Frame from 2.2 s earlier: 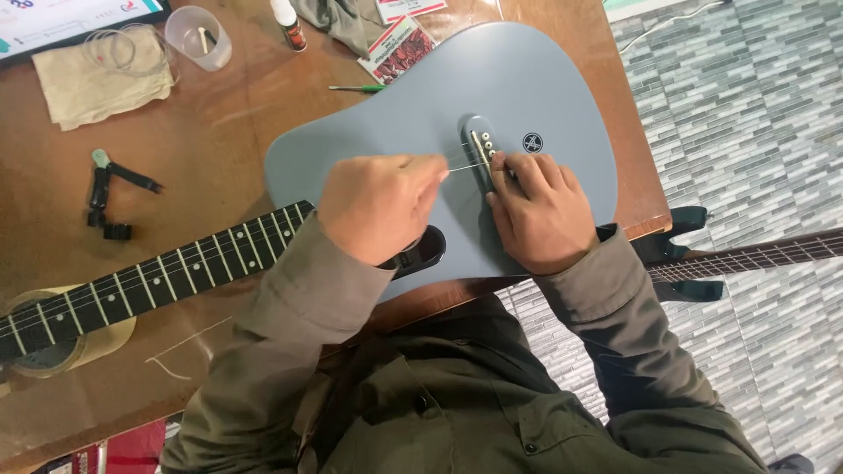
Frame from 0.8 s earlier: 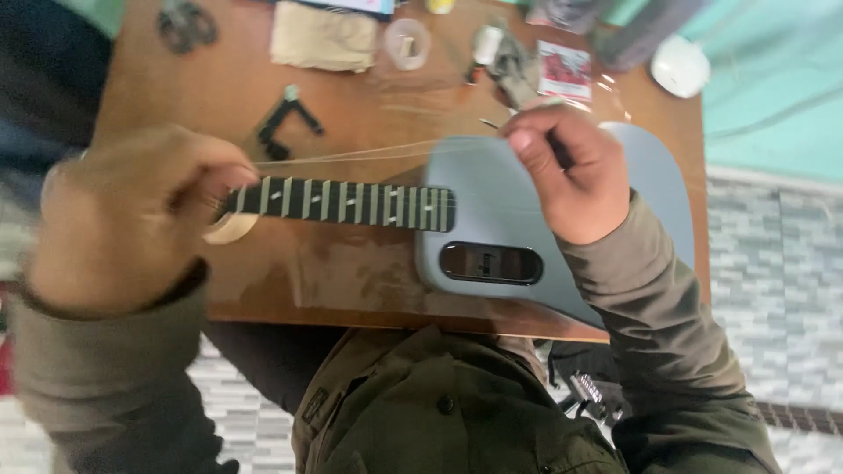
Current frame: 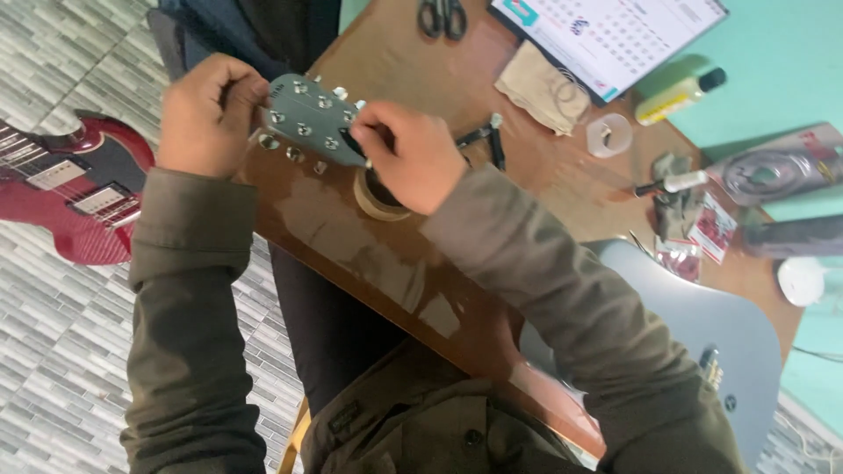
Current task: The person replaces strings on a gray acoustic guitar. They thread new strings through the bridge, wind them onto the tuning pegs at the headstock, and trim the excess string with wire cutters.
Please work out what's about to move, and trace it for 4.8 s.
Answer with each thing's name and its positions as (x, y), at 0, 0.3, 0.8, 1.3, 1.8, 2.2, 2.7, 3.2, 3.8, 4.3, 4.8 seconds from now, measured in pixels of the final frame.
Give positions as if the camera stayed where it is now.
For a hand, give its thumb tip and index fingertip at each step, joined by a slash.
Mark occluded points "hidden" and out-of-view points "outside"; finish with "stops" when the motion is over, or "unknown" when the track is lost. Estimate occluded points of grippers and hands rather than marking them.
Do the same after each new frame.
thin metal guitar string: (314, 112) (273, 87) (288, 119) (293, 120) (294, 124) (298, 124) (300, 128) (294, 125) stops
left hand: (257, 78)/(262, 98) (265, 92)/(268, 95) (275, 118)/(273, 107) (269, 127)/(278, 115) (271, 126)/(283, 116) (272, 125)/(281, 116) (278, 126)/(279, 121) (281, 123)/(279, 124) (282, 120)/(283, 117) (285, 121)/(281, 115) (276, 123)/(278, 119)
right hand: (357, 131)/(359, 143) (286, 104)/(271, 74) (299, 110)/(294, 124) (310, 116)/(311, 125) (306, 124)/(308, 131) (316, 124)/(318, 130) (324, 129)/(322, 136) (315, 118)/(305, 129) (309, 117)/(291, 122) (315, 117)/(316, 124) (307, 112)/(309, 122)

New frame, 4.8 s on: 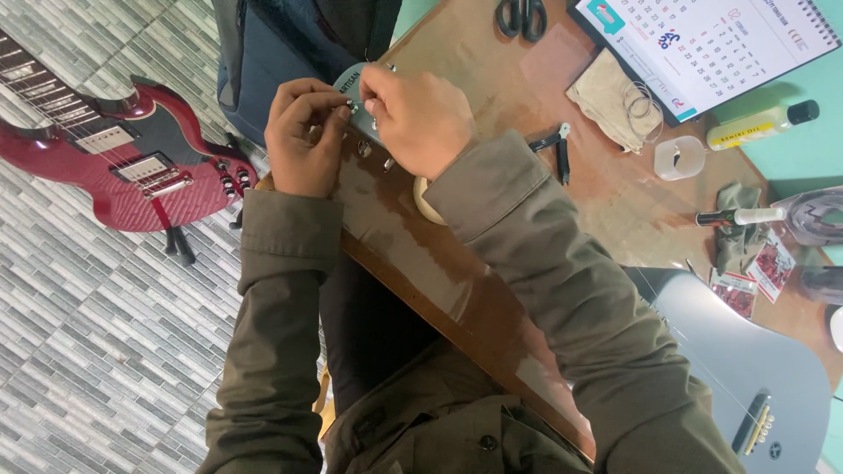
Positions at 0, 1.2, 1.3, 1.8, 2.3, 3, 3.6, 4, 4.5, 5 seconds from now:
thin metal guitar string: (358, 104) (352, 105) (353, 105) (352, 106) (344, 103) (344, 91) (345, 100) (342, 96) (338, 95) (384, 131)
left hand: (341, 106)/(345, 102) (341, 107)/(343, 105) (341, 106)/(343, 106) (340, 105)/(343, 104) (341, 102)/(344, 100) (333, 90)/(336, 90) (316, 81)/(322, 84) (317, 81)/(324, 84) (303, 66)/(310, 75) (314, 83)/(318, 80)
right hand: (376, 97)/(377, 108) (372, 108)/(374, 122) (369, 107)/(372, 118) (367, 103)/(370, 120) (358, 105)/(361, 108) (355, 96)/(353, 93) (377, 99)/(357, 96) (362, 103)/(362, 115) (359, 127)/(371, 108) (440, 165)/(452, 159)

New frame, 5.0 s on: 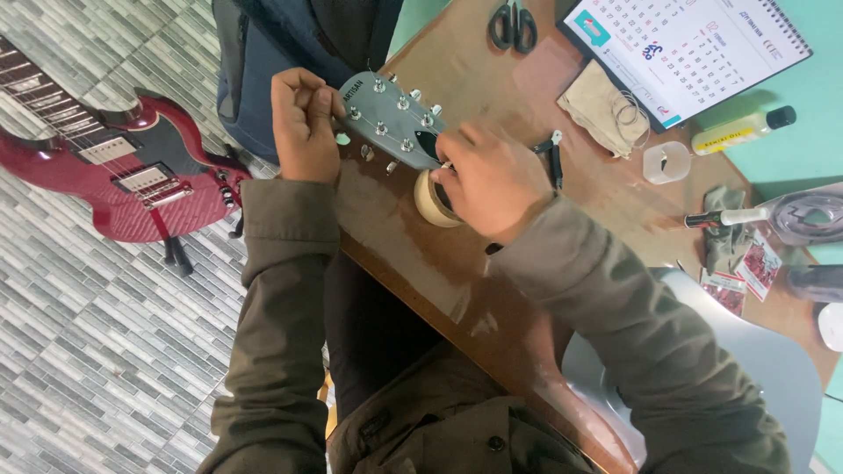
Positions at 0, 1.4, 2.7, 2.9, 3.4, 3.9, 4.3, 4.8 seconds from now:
thin metal guitar string: (385, 137) (388, 128) (342, 100) (342, 107) (342, 100) (366, 95) (411, 138) (406, 138)
black string winder with cutter: (551, 149) (551, 149) (551, 149) (551, 149) (551, 149) (551, 149) (538, 157) (541, 95)
left hand: (317, 92)/(321, 89) (310, 84)/(313, 91) (315, 94)/(333, 93) (325, 94)/(330, 84) (312, 83)/(315, 85) (364, 104)/(357, 110) (360, 104)/(363, 105) (318, 157)/(297, 136)
right hand: (438, 168)/(450, 163) (416, 132)/(428, 146) (351, 96)/(354, 107) (348, 102)/(358, 109) (352, 90)/(357, 98) (370, 82)/(372, 81) (531, 171)/(563, 157) (555, 106)/(564, 83)

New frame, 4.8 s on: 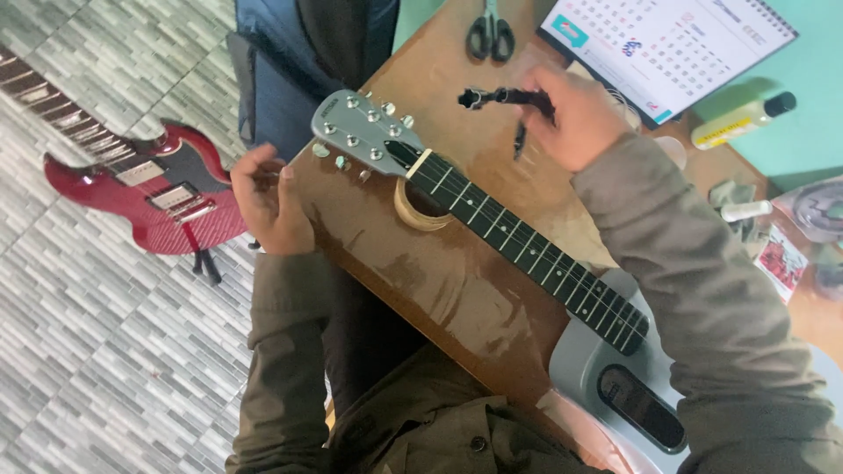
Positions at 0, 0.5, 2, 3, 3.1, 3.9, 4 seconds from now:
thin metal guitar string: (371, 149) (371, 149) (315, 108) stops
black string winder with cutter: (507, 99) (266, 210) (273, 159) (283, 158) (283, 159) (304, 168) (305, 169)
left hand: (288, 167)/(269, 150) (291, 185)/(306, 180) (277, 159)/(284, 168) (300, 153)/(270, 160) (293, 162)/(277, 162) (304, 181)/(299, 188) (299, 184)/(311, 183)
right hand: (521, 108)/(525, 86) (309, 221)/(323, 213) (319, 98)/(317, 108) (316, 98)/(319, 105) (317, 96)/(318, 104) stops

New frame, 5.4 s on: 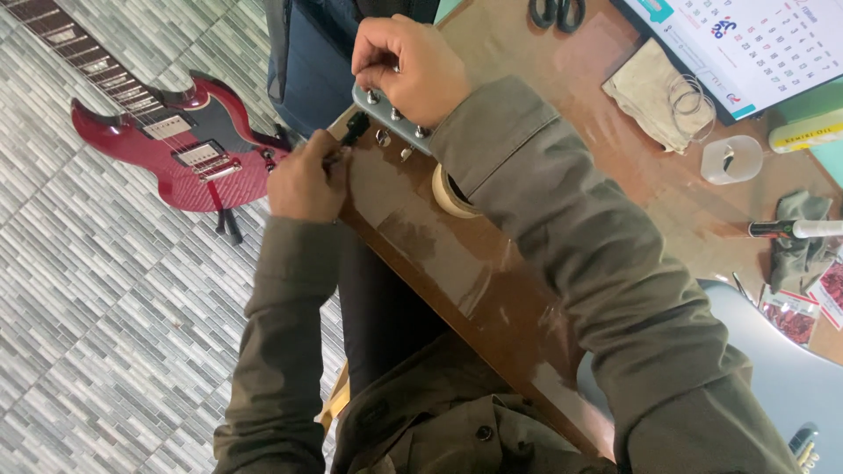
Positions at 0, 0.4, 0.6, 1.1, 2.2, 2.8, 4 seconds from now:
thin metal guitar string: (366, 79) (365, 80) (364, 80) (361, 78) (362, 62) stops
black string winder with cutter: (345, 140) (332, 134) (322, 122) (339, 139) (347, 139) (326, 119) (346, 143)
left hand: (346, 151)/(334, 155) (335, 133)/(333, 142) (322, 121)/(317, 128) (336, 134)/(345, 145) (349, 155)/(343, 162) (321, 117)/(317, 123) (346, 150)/(339, 155)
right hand: (362, 70)/(363, 77) (363, 72)/(364, 78) (360, 71)/(363, 76) (361, 68)/(362, 74) (358, 63)/(347, 23) (363, 64)/(361, 57) (364, 61)/(363, 61)

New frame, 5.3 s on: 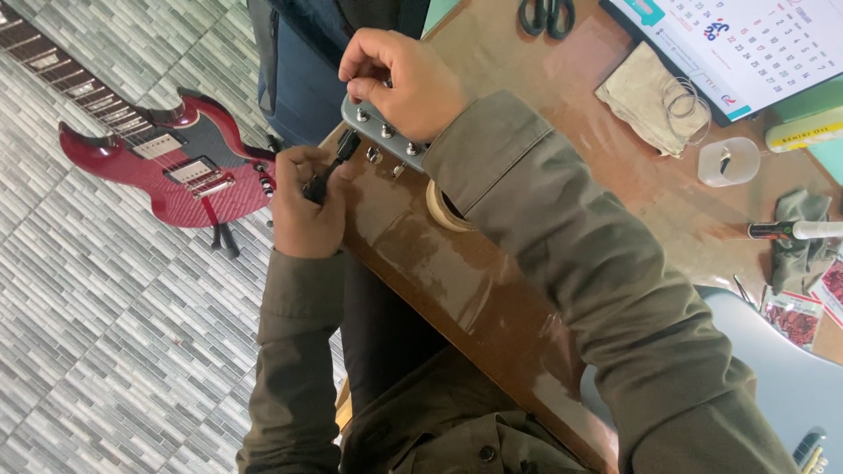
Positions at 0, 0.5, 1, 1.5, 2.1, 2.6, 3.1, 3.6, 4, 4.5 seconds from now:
thin metal guitar string: (353, 90) (355, 88) (405, 142) stops
black string winder with cutter: (331, 166) (318, 145) (322, 148) (341, 162) (312, 140) (346, 167) (344, 165) (335, 162) (313, 140) (316, 146)
left hand: (348, 166)/(323, 158) (314, 153)/(314, 150) (321, 156)/(320, 137) (341, 178)/(342, 154) (319, 141)/(324, 160) (339, 186)/(343, 166) (347, 179)/(346, 170) (346, 170)/(340, 175) (309, 142)/(317, 148) (318, 153)/(317, 155)
right hand: (352, 81)/(349, 81) (352, 81)/(350, 85) (425, 144)/(417, 65) (435, 147)/(424, 114) stops

